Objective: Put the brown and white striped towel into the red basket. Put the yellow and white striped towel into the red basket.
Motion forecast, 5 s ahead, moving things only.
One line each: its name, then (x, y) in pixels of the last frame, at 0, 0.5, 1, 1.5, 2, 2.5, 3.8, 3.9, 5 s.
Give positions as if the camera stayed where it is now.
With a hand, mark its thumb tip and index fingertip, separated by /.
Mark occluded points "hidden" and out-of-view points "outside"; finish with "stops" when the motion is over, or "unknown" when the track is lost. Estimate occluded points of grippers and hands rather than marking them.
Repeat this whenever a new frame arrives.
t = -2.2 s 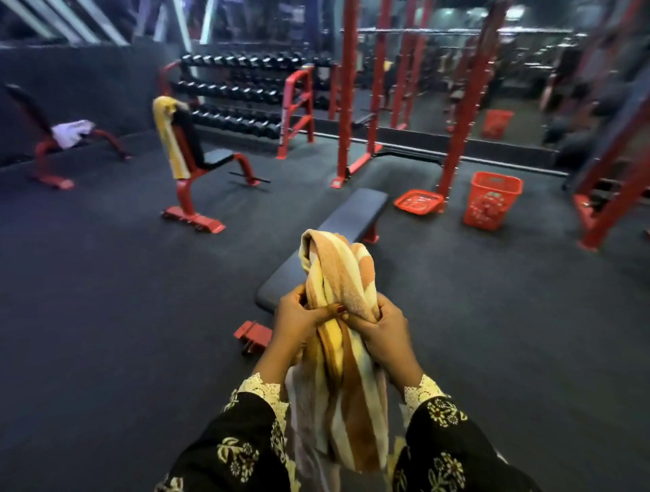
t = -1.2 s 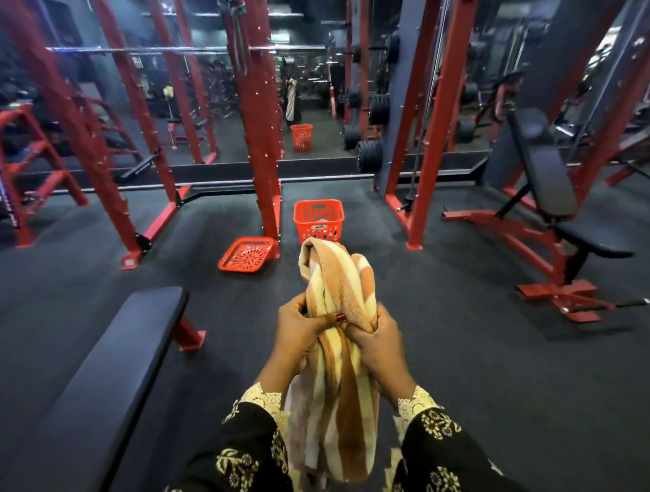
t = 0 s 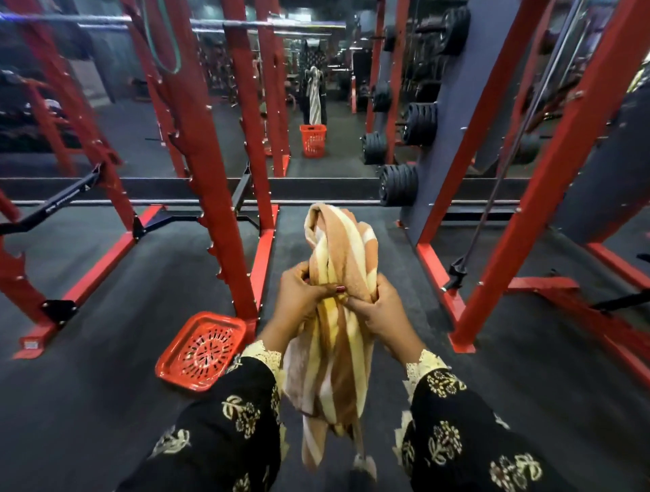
brown and white striped towel: (335, 325) (328, 230) (319, 258) (314, 301) (318, 314) stops
left hand: (344, 291)/(332, 271) (336, 187)/(326, 170) (311, 220)/(310, 207) (307, 251)/(307, 248) (302, 264)/(300, 263) (265, 240)/(264, 238) outside outside outside
right hand: (339, 297)/(350, 274) (336, 195)/(340, 184) (313, 217)/(320, 213) (320, 257)/(323, 253) (325, 263)/(326, 263) (292, 234)/(291, 234) outside outside outside

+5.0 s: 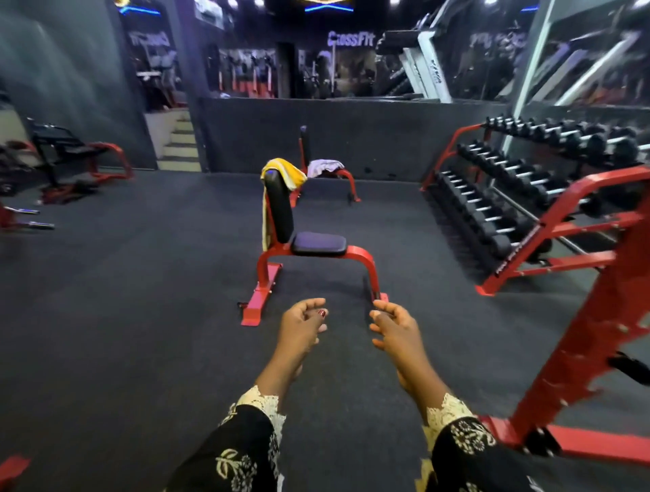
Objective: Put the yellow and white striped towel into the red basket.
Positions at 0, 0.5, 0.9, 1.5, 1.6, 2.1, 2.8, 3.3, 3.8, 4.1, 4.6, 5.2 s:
yellow and white striped towel: (284, 175) (284, 175) (284, 175) (279, 172) (278, 176) (278, 186) (234, 183) (247, 207) (316, 257) (355, 320) outside hidden
left hand: (325, 312)/(327, 302) (300, 200)/(302, 195) (306, 177)/(308, 174) (284, 162)/(277, 158) (282, 163)/(271, 156) (280, 161)/(268, 163) (239, 163)/(229, 159) (252, 203)/(242, 195) (317, 269)/(314, 271) (374, 361)/(374, 367) unknown
right hand: (375, 313)/(372, 303) (328, 201)/(326, 197) (322, 176)/(320, 174) (293, 157)/(292, 156) (286, 156)/(287, 155) (273, 162)/(275, 161) (235, 160)/(227, 157) (248, 197)/(230, 193) (310, 245)/(276, 269) (351, 333)/(345, 381) unknown

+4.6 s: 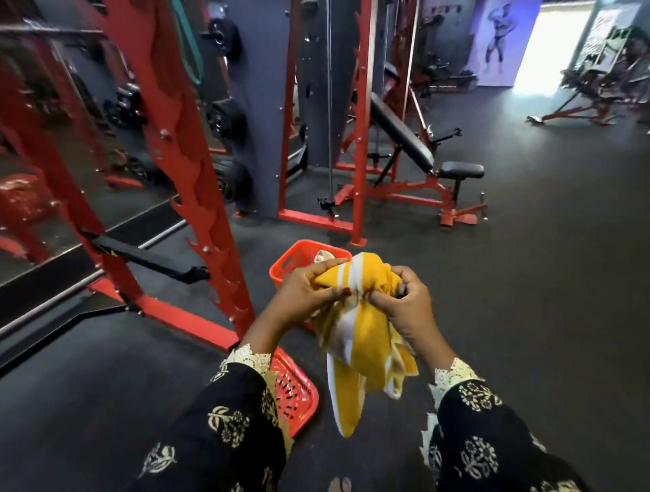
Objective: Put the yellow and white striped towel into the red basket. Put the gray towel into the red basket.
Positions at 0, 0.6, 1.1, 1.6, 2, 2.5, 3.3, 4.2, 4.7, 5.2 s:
yellow and white striped towel: (360, 320) (331, 166) (317, 179) (305, 227) (303, 263) (306, 282) (315, 207) hidden hidden hidden
left hand: (349, 293)/(349, 262) (328, 170)/(322, 160) (311, 191)/(304, 187) (311, 240)/(305, 240) (320, 281)/(305, 267) (319, 297)/(304, 287) (334, 190)/(326, 191) (589, 147)/(589, 148) outside outside
right hand: (365, 297)/(377, 278) (332, 179)/(335, 167) (316, 194)/(314, 186) (318, 242)/(311, 233) (322, 279)/(311, 266) (323, 296)/(310, 285) (348, 182)/(347, 186) (631, 153)/(629, 156) outside outside

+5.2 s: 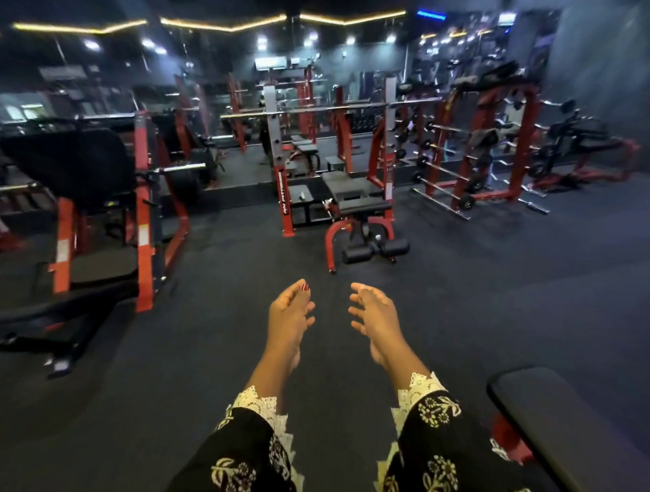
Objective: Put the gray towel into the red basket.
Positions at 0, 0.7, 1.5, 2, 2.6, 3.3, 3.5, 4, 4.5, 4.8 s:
gray towel: (484, 138) (484, 138) (484, 138) (484, 138) (484, 138) (484, 138) (487, 137) (476, 153) (472, 153) (470, 143)
left hand: (309, 287)/(307, 280) (357, 180)/(359, 179) (433, 137)/(434, 137) (463, 131)/(464, 131) (489, 126)/(490, 125) (495, 122)/(495, 121) (493, 123)/(490, 123) (486, 129)/(481, 133) (484, 128)/(483, 129) (484, 122)/(483, 122)
right hand: (359, 290)/(350, 286) (383, 186)/(379, 185) (451, 140)/(448, 139) (478, 132)/(475, 133) (505, 127)/(502, 128) (509, 120)/(507, 120) (504, 119)/(503, 120) (488, 130)/(488, 128) (487, 128)/(485, 128) (487, 121)/(485, 121)

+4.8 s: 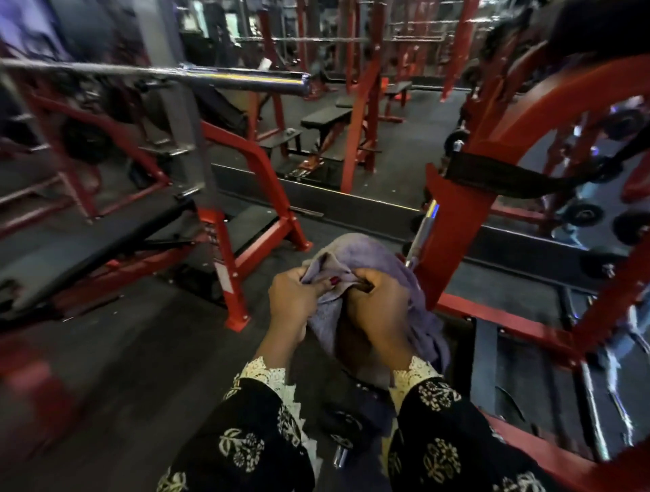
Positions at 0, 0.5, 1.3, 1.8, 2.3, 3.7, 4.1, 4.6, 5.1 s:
gray towel: (361, 299) (97, 415) outside hidden hidden hidden hidden hidden hidden
left hand: (330, 282)/(327, 278) outside unknown
right hand: (352, 283)/(346, 277) outside unknown

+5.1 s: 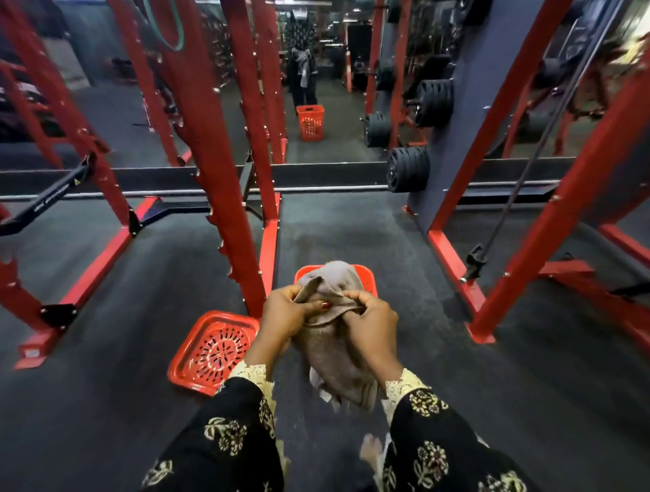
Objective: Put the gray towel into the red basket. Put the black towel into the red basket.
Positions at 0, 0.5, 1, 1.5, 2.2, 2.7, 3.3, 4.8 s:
gray towel: (334, 335) (330, 226) (329, 242) (334, 247) hidden hidden hidden hidden
left hand: (326, 301)/(322, 292) (324, 229)/(322, 225) (321, 236)/(320, 238) (343, 224)/(347, 223) (642, 323)/outside unknown
right hand: (343, 304)/(337, 288) (336, 229)/(330, 223) (347, 240)/(346, 239) (363, 233)/(362, 229) outside unknown

